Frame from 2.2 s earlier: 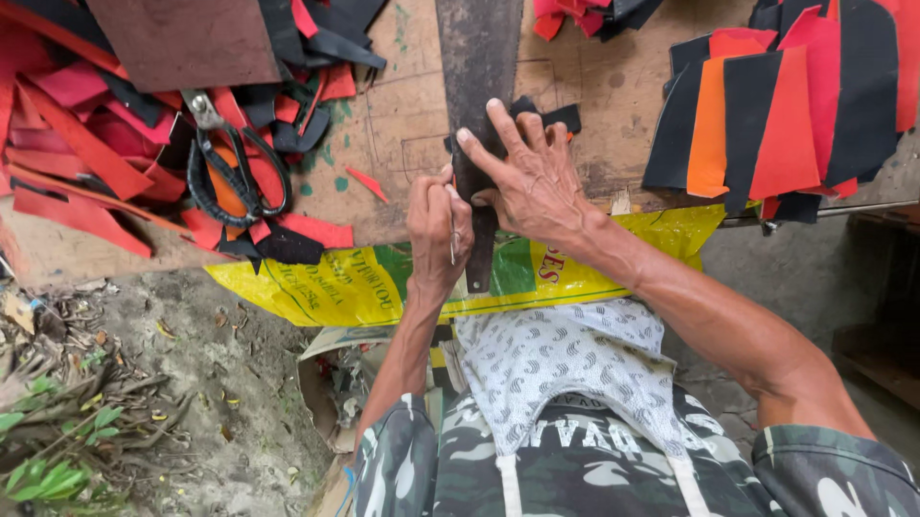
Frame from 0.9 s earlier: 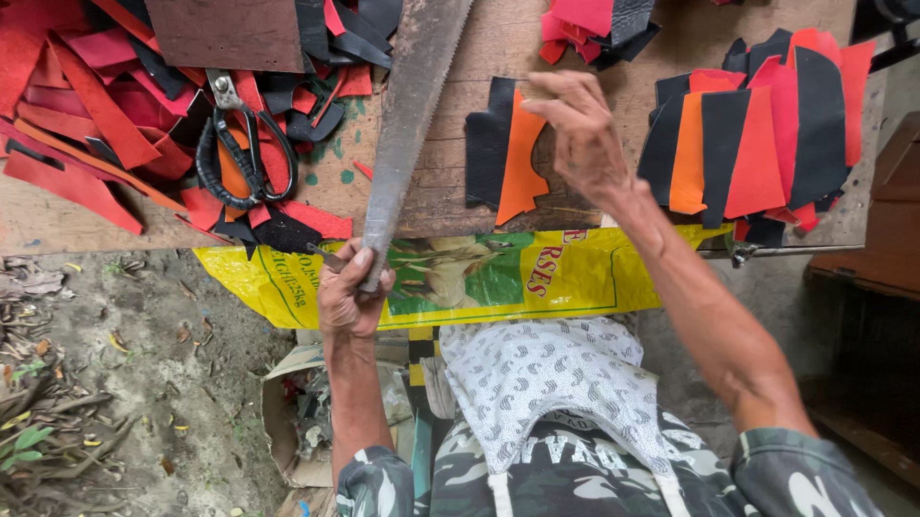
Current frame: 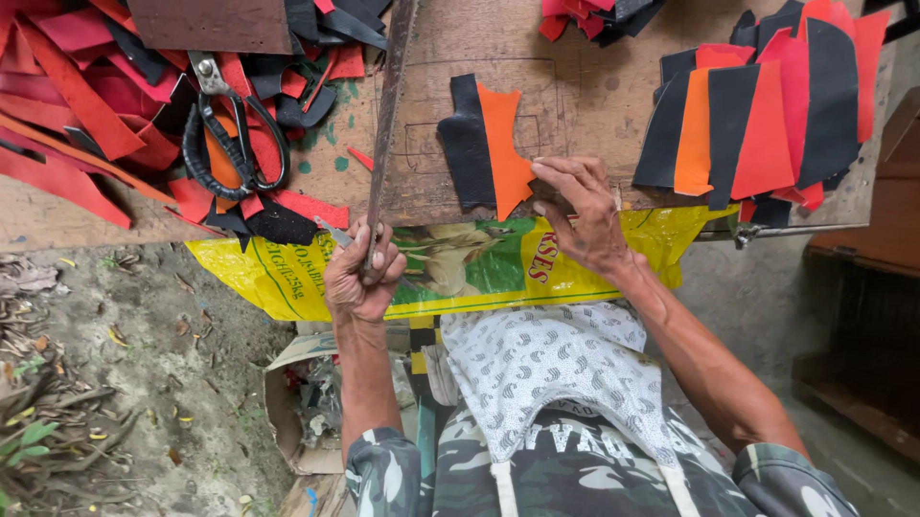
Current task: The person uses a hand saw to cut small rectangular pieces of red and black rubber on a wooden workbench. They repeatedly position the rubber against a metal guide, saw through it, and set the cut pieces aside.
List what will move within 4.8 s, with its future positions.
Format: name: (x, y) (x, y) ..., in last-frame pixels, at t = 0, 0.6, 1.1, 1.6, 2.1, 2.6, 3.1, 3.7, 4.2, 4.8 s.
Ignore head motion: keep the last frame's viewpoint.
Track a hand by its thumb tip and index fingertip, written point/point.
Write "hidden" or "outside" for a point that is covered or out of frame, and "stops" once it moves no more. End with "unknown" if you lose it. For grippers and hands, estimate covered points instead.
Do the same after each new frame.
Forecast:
hand saw: (394, 69) (413, 63) (412, 74) (411, 77) (485, 89) (476, 91) stops
orange and black rubber piece: (486, 146) (512, 146) (512, 146) (512, 146) (512, 146) (500, 154) (508, 168) stops
small thin knife blade: (336, 234) (357, 233) (359, 235) (358, 233) (450, 260) (428, 248) (448, 267) stops
left hand: (359, 232)/(368, 235) (376, 234)/(389, 234) (378, 232)/(390, 233) (380, 231)/(392, 231) (487, 251)/(491, 260) (460, 242)/(467, 244) (480, 249)/(486, 248) (481, 249)/(479, 234) stops
right hand: (544, 204)/(540, 166) (560, 187)/(558, 155) (558, 186)/(554, 153) (548, 185)/(552, 152) (534, 195)/(542, 158) (524, 203)/(520, 156) (517, 205)/(518, 155) (520, 205)/(519, 155) (501, 192)/(493, 145) (501, 190)/(492, 149)

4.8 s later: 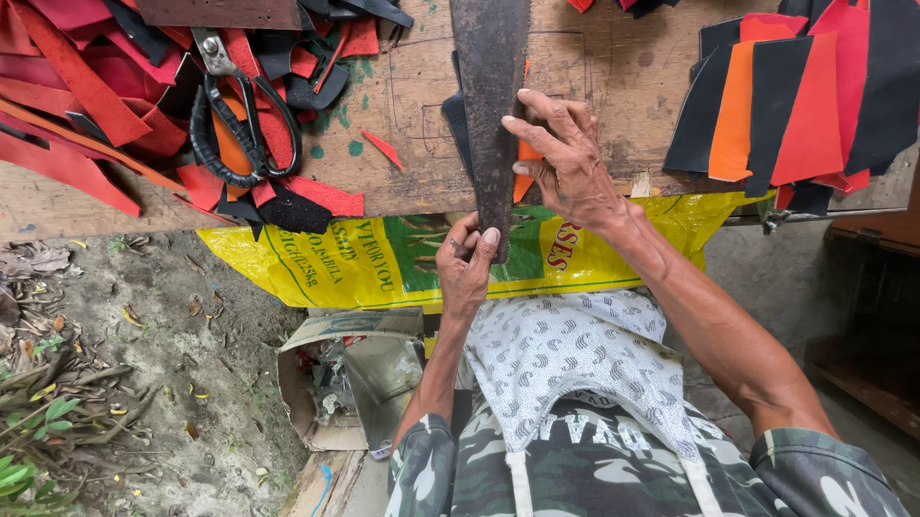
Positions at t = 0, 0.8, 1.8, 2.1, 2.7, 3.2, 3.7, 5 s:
hand saw: (490, 68) (490, 66) (489, 62) (489, 63) (497, 48) (498, 42) (501, 44) (494, 41)
small thin knife blade: (460, 250) (459, 248) (460, 245) (459, 246) (437, 187) (439, 96) (456, 111) (436, 107)
left hand: (492, 230)/(490, 215) (493, 230)/(490, 217) (493, 232)/(490, 220) (494, 239)/(486, 225) (447, 167)/(433, 178) (443, 64)/(451, 66) (463, 75)/(457, 86) (440, 73)/(450, 90)
right hand: (516, 169)/(508, 124) (521, 171)/(505, 127) (519, 166)/(503, 126) (498, 180)/(483, 94) (498, 180)/(482, 85) (502, 173)/(484, 72) (503, 171)/(485, 71) (494, 177)/(477, 73)

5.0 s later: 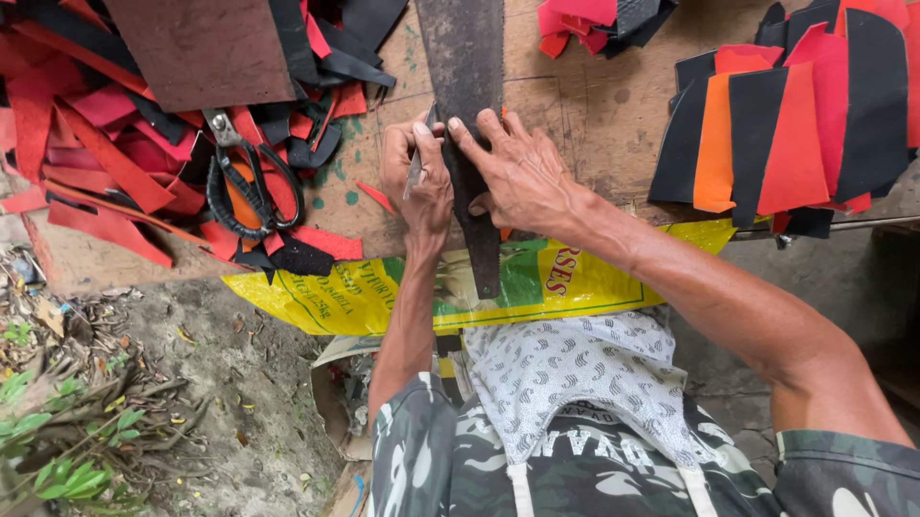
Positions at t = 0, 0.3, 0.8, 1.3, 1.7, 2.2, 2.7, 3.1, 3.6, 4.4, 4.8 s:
hand saw: (467, 92) (470, 91) (473, 91) (455, 104) (380, 93) (368, 99) (366, 91) (374, 83) (370, 95) (365, 101) (406, 90)
orange and black rubber piece: (458, 197) (458, 197) (458, 197) (458, 197) (458, 197) (458, 197) (458, 197) (452, 191) (468, 194) (469, 223) (485, 220)
small thin knife blade: (418, 155) (420, 151) (453, 230) (432, 317) (299, 292) (296, 267) (295, 261) (305, 256) (303, 257) (298, 261) (341, 264)
left hand: (419, 126)/(431, 138) (426, 114)/(428, 139) (456, 196)/(452, 185) (437, 290)/(449, 278) (323, 267)/(331, 269) (310, 237)/(326, 243) (309, 230)/(324, 236) (315, 225)/(331, 232) (313, 231)/(329, 235) (315, 234)/(330, 237) (376, 253)/(386, 256)
right hand: (483, 213)/(457, 120) (487, 211)/(461, 117) (489, 204)/(460, 116) (510, 213)/(510, 172) (515, 217)/(517, 179) (512, 219)/(525, 181) (510, 211)/(523, 174) (518, 196)/(531, 172) (547, 171)/(547, 155) (539, 240)/(538, 181) (545, 243)/(535, 159)

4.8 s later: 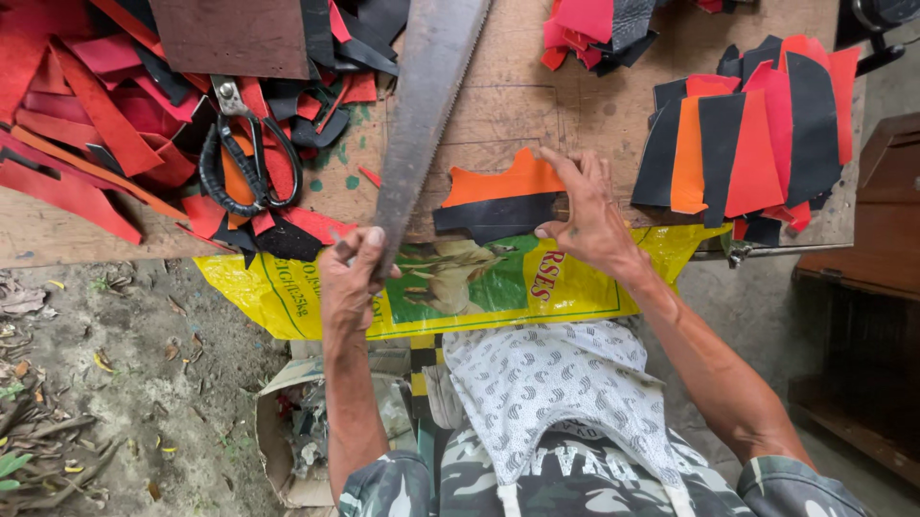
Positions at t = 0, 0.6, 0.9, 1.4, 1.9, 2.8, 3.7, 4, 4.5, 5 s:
hand saw: (428, 79) (439, 80) (468, 85) (475, 97) (475, 102) (484, 110) stops
orange and black rubber piece: (502, 197) (491, 181) (511, 152) (505, 143) (521, 146) stops
small thin knife blade: (341, 244) (368, 244) (417, 260) (449, 269) (447, 268) (446, 266) (445, 271) (445, 270) (385, 285) (415, 249)
left hand: (378, 234)/(387, 241) (406, 233)/(408, 242) (457, 250)/(462, 255) (477, 253)/(478, 248) (471, 251)/(478, 251) (472, 254)/(478, 254) (470, 256)/(477, 263) (470, 258)/(476, 259) (403, 262)/(410, 243) (427, 221)/(421, 226)
right hand: (542, 236)/(541, 154) (543, 159)/(536, 106) (545, 111)/(539, 88) (481, 207)/(474, 165) (475, 212)/(468, 166) (480, 214)/(473, 168) (482, 217)/(475, 169) (480, 218)/(472, 169) (479, 228)/(473, 172) (480, 231)/(470, 172)

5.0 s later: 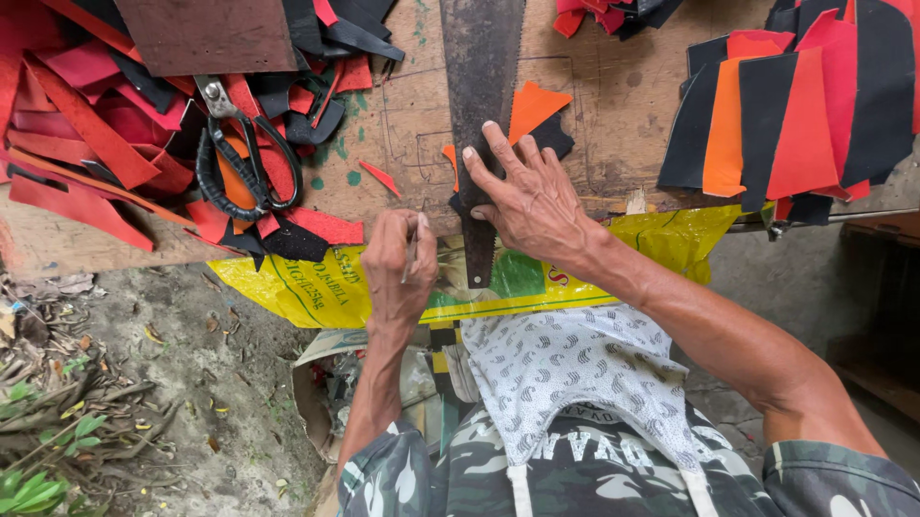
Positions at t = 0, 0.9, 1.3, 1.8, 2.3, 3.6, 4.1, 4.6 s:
small thin knife blade: (413, 247) (453, 224) (468, 287) (436, 248) (433, 212) (444, 220) (452, 264) (442, 296)
left hand: (423, 216)/(417, 221) (455, 188)/(451, 181) (466, 250)/(461, 243) (444, 219)/(441, 235) (442, 171)/(442, 184) (450, 177)/(445, 188) (454, 215)/(452, 226) (446, 251)/(442, 245)

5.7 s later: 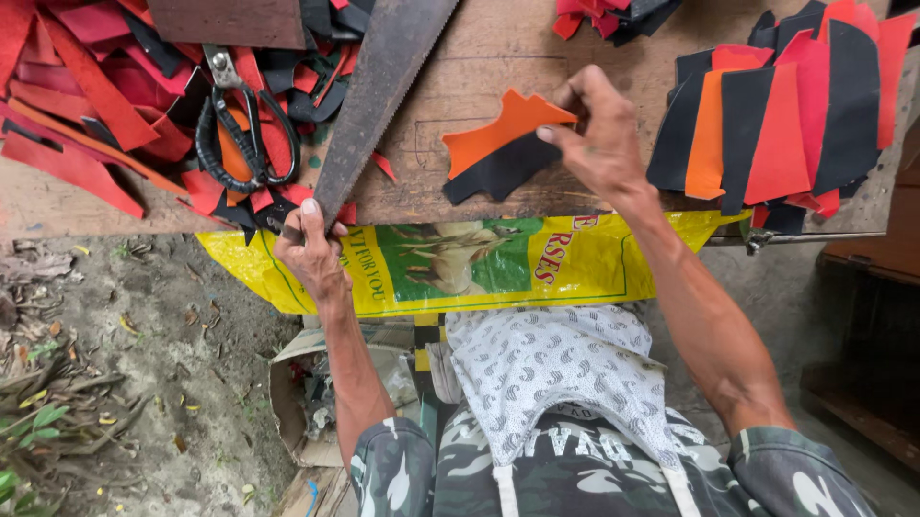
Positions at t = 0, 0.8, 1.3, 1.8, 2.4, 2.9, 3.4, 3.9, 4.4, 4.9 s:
hand saw: (384, 72) outside outside (425, 37) (405, 76) (480, 79) (511, 72) (496, 72) (503, 82) (499, 80)
orange and black rubber piece: (503, 148) (787, 114) stops
red and textured black rubber piece: hidden outside outside (509, 160) (496, 147) (515, 159) (529, 154) (523, 147) (523, 147) (537, 153)
small thin knife blade: (290, 234) (298, 210) (299, 199) (318, 208) (350, 235) (428, 257) (459, 264) stops
left hand: (304, 202)/(326, 220) (329, 184)/(336, 188) (344, 195)/(346, 197) (365, 213)/(370, 213) (382, 240)/(394, 235) (469, 256)/(475, 252) (495, 260)/(501, 256) (487, 247)/(493, 246) (491, 250)/(497, 240) (484, 247)/(490, 244)
right hand: (543, 133)/(567, 93) outside (683, 43)/outside (549, 198)/(552, 168) (536, 186)/(537, 150) (564, 132)/(537, 118) (579, 126)/(554, 114) (497, 161)/(497, 116) (531, 164)/(526, 115) (575, 129)/(570, 92)

